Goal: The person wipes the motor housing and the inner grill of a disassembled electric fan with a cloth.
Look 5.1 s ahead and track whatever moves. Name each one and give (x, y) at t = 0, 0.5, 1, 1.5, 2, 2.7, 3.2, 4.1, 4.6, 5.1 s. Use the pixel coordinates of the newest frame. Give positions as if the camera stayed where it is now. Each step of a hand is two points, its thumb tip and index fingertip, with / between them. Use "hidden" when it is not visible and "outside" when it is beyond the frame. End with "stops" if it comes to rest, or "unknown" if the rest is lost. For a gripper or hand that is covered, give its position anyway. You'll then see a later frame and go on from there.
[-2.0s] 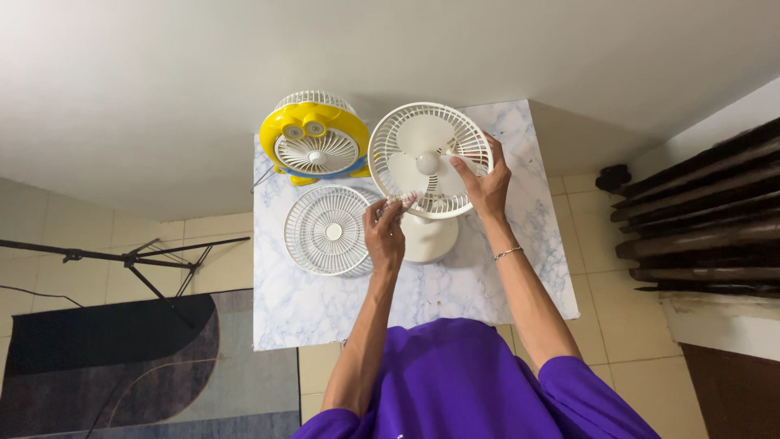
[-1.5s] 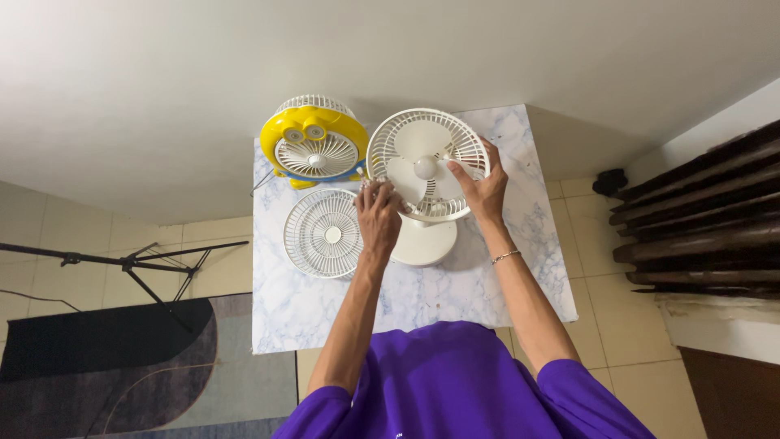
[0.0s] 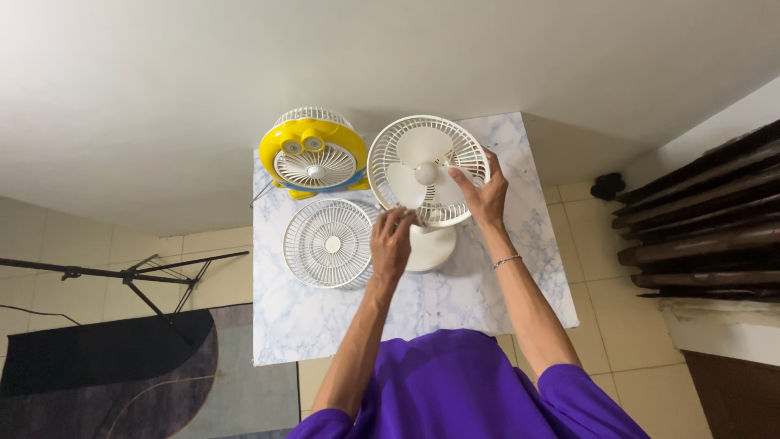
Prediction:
small patterned cloth: (412, 217) (386, 191) (381, 177) (376, 139) (387, 134) (379, 167) (386, 146) (386, 186) (404, 202) (410, 135)
left hand: (406, 226)/(411, 216) (389, 197)/(389, 189) (381, 185)/(387, 173) (376, 149)/(374, 137) (389, 150)/(392, 130) (383, 181)/(384, 164) (379, 168)/(382, 144) (388, 200)/(388, 194) (405, 215)/(408, 206) (406, 153)/(404, 139)
right hand: (450, 169)/(472, 147) (451, 170)/(474, 147) (454, 169)/(475, 148) (457, 163)/(477, 146) (450, 166)/(475, 144) (448, 163)/(470, 140) (451, 163)/(473, 143) (479, 154)/(470, 157) stops

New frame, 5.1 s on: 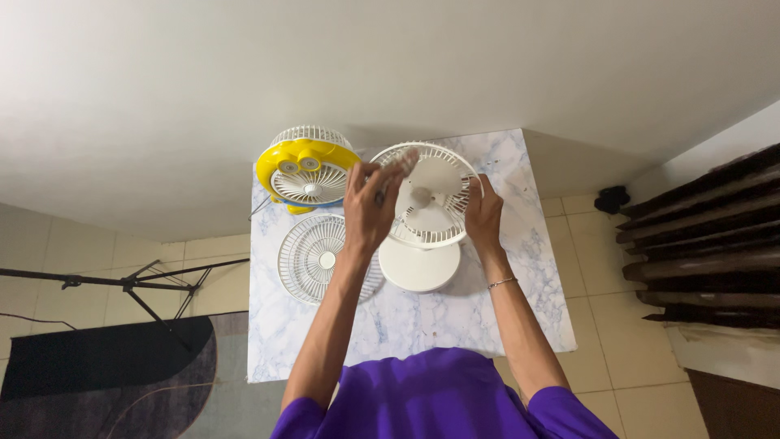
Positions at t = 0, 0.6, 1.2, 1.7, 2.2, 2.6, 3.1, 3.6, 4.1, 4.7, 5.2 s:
white desk fan: (422, 204) (423, 204) (423, 204) (423, 206) (430, 205) (429, 211) (425, 208) (420, 206) (419, 210) (421, 227) (421, 234)
small patterned cloth: (402, 162) (437, 137) (430, 135) (435, 138) (454, 140) (470, 153) (442, 142) (390, 145) (373, 161) (372, 184) (372, 197)
left hand: (398, 179)/(396, 166) (433, 154)/(436, 142) (420, 153)/(425, 141) (423, 155)/(433, 140) (441, 152)/(454, 142) (453, 168)/(474, 152) (432, 159)/(444, 142) (383, 158)/(384, 147) (370, 180)/(369, 168) (370, 203)/(366, 188) (371, 217)/(367, 204)
right hand: (473, 178)/(465, 182) (472, 179)/(462, 180) (473, 176)/(462, 178) (471, 178)/(468, 168) (479, 179)/(473, 163) (475, 180)/(472, 166) (473, 180)/(467, 166) (473, 182)/(468, 167) (474, 187)/(468, 172) (476, 204)/(470, 188) (476, 207)/(471, 198)

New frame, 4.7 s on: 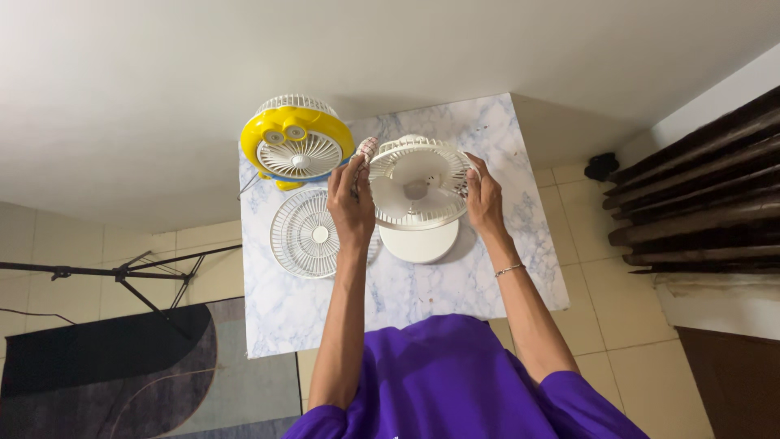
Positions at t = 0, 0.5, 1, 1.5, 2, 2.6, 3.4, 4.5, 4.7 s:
white desk fan: (417, 194) (417, 202) (422, 198) (422, 192) (428, 197) (436, 179) (430, 163) (457, 166) (456, 165)
small patterned cloth: (366, 151) (366, 165) (385, 197) (408, 212) (388, 202) (420, 118) (428, 119) (414, 137) (417, 137)
left hand: (364, 171)/(360, 156) (366, 186)/(361, 172) (387, 219)/(382, 203) (410, 234)/(408, 220) (384, 221)/(382, 210) (424, 105)/(432, 97) (438, 100)/(445, 97) stops
right hand: (471, 168)/(464, 153) (470, 173)/(465, 165) (466, 149)/(464, 142) (455, 136)/(457, 117) (448, 184)/(477, 156) (386, 215)/(428, 177) (429, 207)/(438, 179) (512, 183)/(507, 162) (513, 185)/(506, 161)

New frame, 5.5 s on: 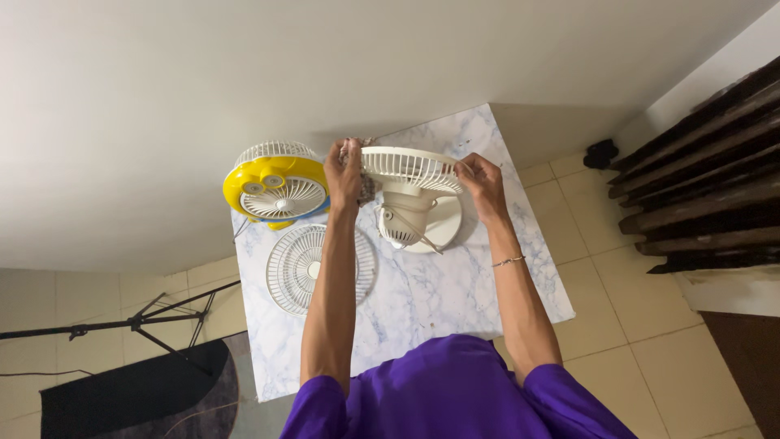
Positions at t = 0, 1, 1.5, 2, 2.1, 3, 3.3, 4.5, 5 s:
white desk fan: (411, 194) (401, 210) (393, 210) (396, 205) (397, 204) (397, 195) (397, 197) (394, 189) (394, 188)
small patterned cloth: (364, 183) (335, 180) (339, 172) (349, 170) (350, 169) (349, 159) (350, 160) (375, 172) (380, 170)
left hand: (355, 140)/(360, 145) (335, 168)/(337, 169) (338, 167)/(344, 169) (353, 172)/(347, 165) (355, 173)/(347, 164) (357, 161)/(345, 153) (352, 165)/(344, 156) (371, 190)/(376, 173) (369, 201)/(375, 176)
right hand: (457, 167)/(457, 174) (430, 167)/(431, 157) (390, 193)/(392, 158) (390, 185)/(397, 150) (389, 182)/(398, 148) (387, 164)/(398, 130) (389, 174)/(401, 134) (384, 227)/(403, 192) (384, 227)/(404, 193)

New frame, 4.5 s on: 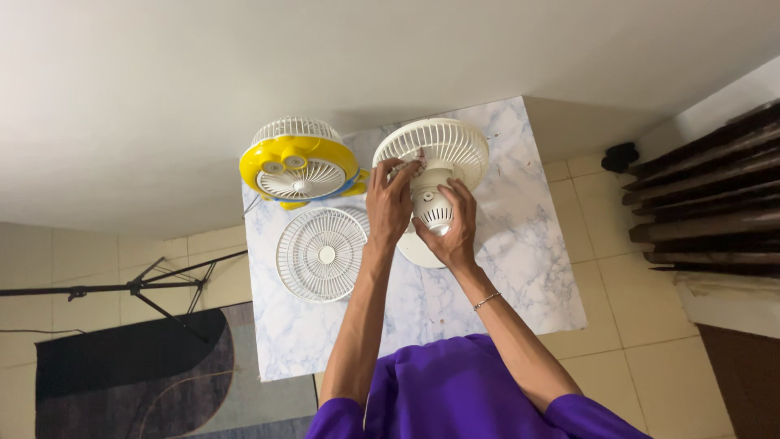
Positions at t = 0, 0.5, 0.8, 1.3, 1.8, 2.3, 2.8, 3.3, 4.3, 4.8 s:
left hand: (407, 180)/(415, 163) (403, 191)/(413, 165) (407, 187)/(414, 166) (414, 187)/(413, 167) (405, 186)/(416, 166) (407, 187)/(414, 165) (400, 188)/(415, 170) (403, 186)/(415, 169) (409, 188)/(428, 166) (420, 189)/(439, 166)

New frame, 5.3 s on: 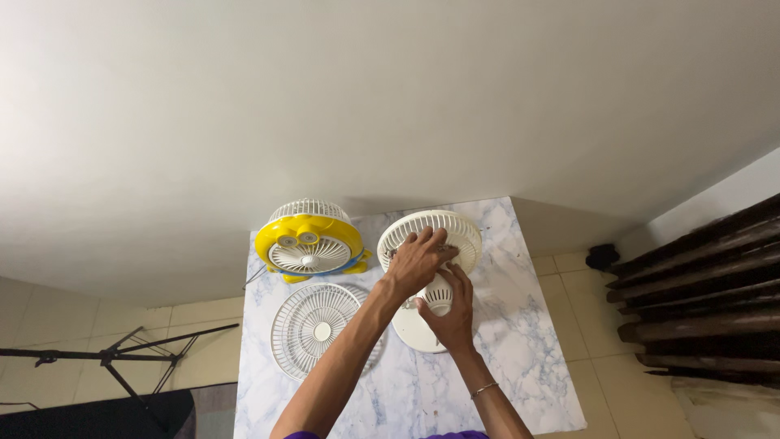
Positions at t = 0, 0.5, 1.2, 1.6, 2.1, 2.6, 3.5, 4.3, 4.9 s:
small patterned cloth: (428, 247) (434, 246) (413, 253) (411, 261) (419, 249) (416, 252) (413, 250) (417, 254) (421, 248)
left hand: (437, 264)/(455, 252) (415, 265)/(437, 244) (408, 274)/(414, 252) (405, 279)/(413, 260) (410, 268)/(417, 247) (405, 263)/(407, 249) (413, 265)/(416, 250) (408, 273)/(420, 254) (408, 266)/(420, 246)

